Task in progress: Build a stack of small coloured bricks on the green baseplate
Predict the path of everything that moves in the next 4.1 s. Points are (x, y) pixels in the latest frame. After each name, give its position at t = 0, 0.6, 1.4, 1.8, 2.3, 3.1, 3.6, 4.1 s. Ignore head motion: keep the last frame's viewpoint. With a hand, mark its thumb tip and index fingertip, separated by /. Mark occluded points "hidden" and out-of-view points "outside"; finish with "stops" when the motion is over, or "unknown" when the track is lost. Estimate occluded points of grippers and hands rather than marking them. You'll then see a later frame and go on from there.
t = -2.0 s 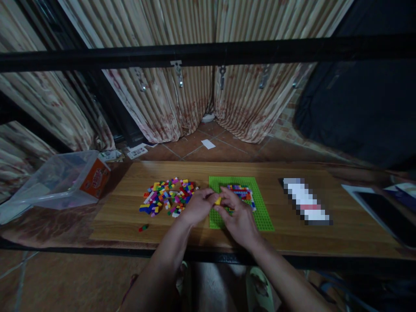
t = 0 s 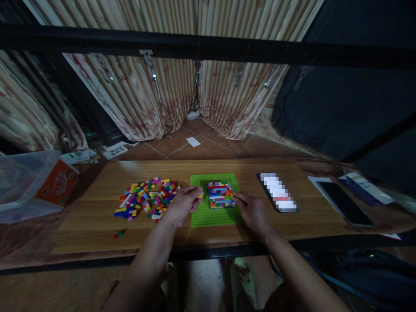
small green brick: hidden hidden (217, 196) (217, 196) (216, 198) (224, 191) stops
small yellow brick: (201, 197) (211, 200) (208, 205) hidden hidden (205, 201) stops
left hand: (206, 190)/(200, 196) (214, 194)/(212, 200) (216, 194)/(216, 201) (219, 198)/(217, 201) (218, 197)/(216, 201) (209, 192)/(208, 197) (211, 194)/(208, 200) (206, 191)/(208, 196)
right hand: (234, 199)/(228, 193) (232, 193)/(225, 189) (217, 200)/(216, 196) (221, 198)/(214, 196) (220, 198)/(216, 197) (225, 193)/(222, 193) (224, 193)/(222, 195) (229, 190)/(227, 189)

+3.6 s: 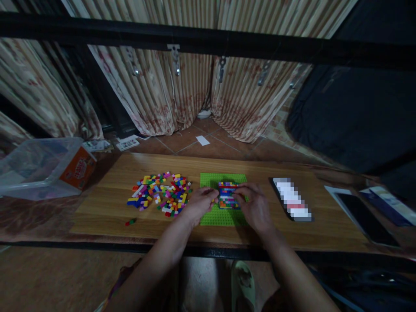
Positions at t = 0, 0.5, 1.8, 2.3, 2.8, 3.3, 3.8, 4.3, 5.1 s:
small pale brick: hidden hidden hidden hidden (230, 200) (239, 191) stops
left hand: (223, 192)/(219, 197) (217, 189)/(218, 194) (215, 191)/(221, 193) (227, 193)/(226, 190) (233, 196)/(232, 191) (221, 188)/(219, 194) (223, 191)/(222, 195) (220, 190)/(220, 194) (217, 192)/(219, 191)
right hand: (235, 193)/(233, 194) (241, 190)/(238, 189) (235, 192)/(233, 192) (233, 193)/(226, 191) (230, 199)/(222, 197) (242, 192)/(241, 191) (239, 194)/(235, 194) (240, 191)/(239, 189) (237, 191)/(235, 191)

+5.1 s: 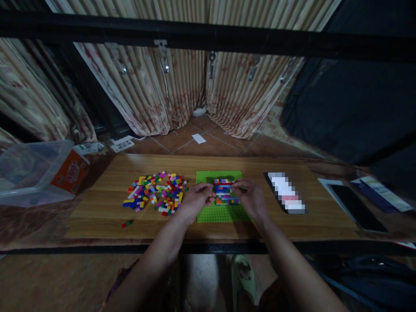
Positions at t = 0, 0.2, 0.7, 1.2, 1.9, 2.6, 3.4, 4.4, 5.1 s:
small yellow brick: (211, 198) (218, 201) (219, 194) (222, 196) (246, 184) (236, 190) (236, 190) (236, 189) hidden
left hand: (213, 189)/(215, 188) (215, 191)/(217, 186) (221, 195)/(219, 188) (224, 196)/(221, 189) (219, 192)/(219, 190) (218, 190)/(218, 189) (220, 193)/(221, 193) (227, 197)/(221, 195) (231, 193)/(227, 190)
right hand: (233, 187)/(231, 188) (236, 186)/(233, 186) (221, 197)/(217, 193) (224, 198)/(219, 199) (248, 186)/(243, 183) (237, 193)/(235, 191) (239, 193)/(235, 191) (235, 188)/(236, 188) (232, 192)/(224, 188)

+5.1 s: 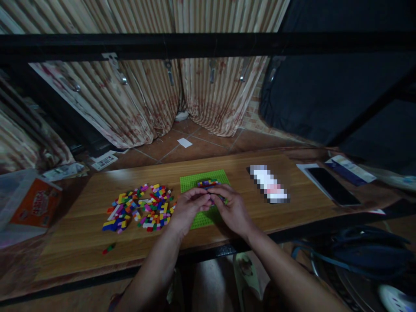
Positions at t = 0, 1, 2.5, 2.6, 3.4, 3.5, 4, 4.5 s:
small blue-purple brick: hidden hidden hidden hidden (197, 197) (200, 198) (205, 199) (224, 188)
left hand: (212, 196)/(209, 194) (216, 204)/(218, 195) (188, 206)/(192, 202) (181, 206)/(186, 202) (195, 197)/(199, 198) (200, 197)/(203, 196) (208, 199)/(207, 199) (206, 203)/(206, 204)
right hand: (213, 196)/(205, 193) (219, 193)/(217, 192) (222, 187)/(223, 188) (222, 187)/(223, 188) (209, 198)/(205, 195) (204, 203)/(201, 197) (207, 201)/(205, 202) (227, 191)/(223, 189)

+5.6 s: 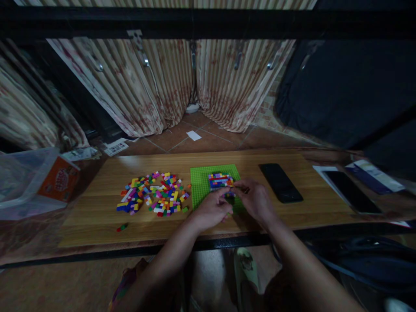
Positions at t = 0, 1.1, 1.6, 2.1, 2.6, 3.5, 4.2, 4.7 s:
left hand: (232, 209)/(233, 189) (230, 207)/(233, 193) (218, 194)/(221, 189) (222, 192)/(227, 189) (228, 186)/(227, 195) (228, 196)/(235, 194) stops
right hand: (234, 188)/(232, 188) (235, 186)/(232, 186) (236, 182)/(233, 184) (235, 183)/(231, 184) (228, 189)/(223, 191) (234, 189)/(230, 188) stops

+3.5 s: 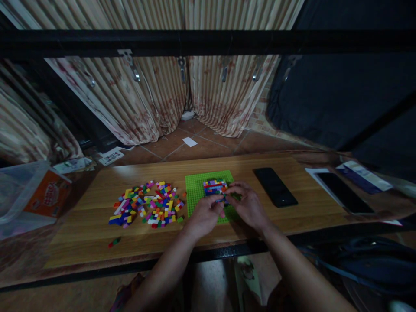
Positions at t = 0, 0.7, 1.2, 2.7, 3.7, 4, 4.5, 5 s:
left hand: (223, 203)/(230, 201) (226, 205)/(232, 203) (225, 205)/(230, 204) (166, 187)/(170, 183) (212, 205)/(219, 202) (216, 207)/(224, 202) (218, 207)/(226, 200) (219, 207)/(226, 204)
right hand: (228, 196)/(225, 195) (228, 193)/(225, 194) (227, 191)/(226, 193) (180, 223)/(177, 224) (223, 197)/(220, 196) (222, 197)/(222, 196) (229, 193)/(228, 191) (225, 192)/(225, 190)

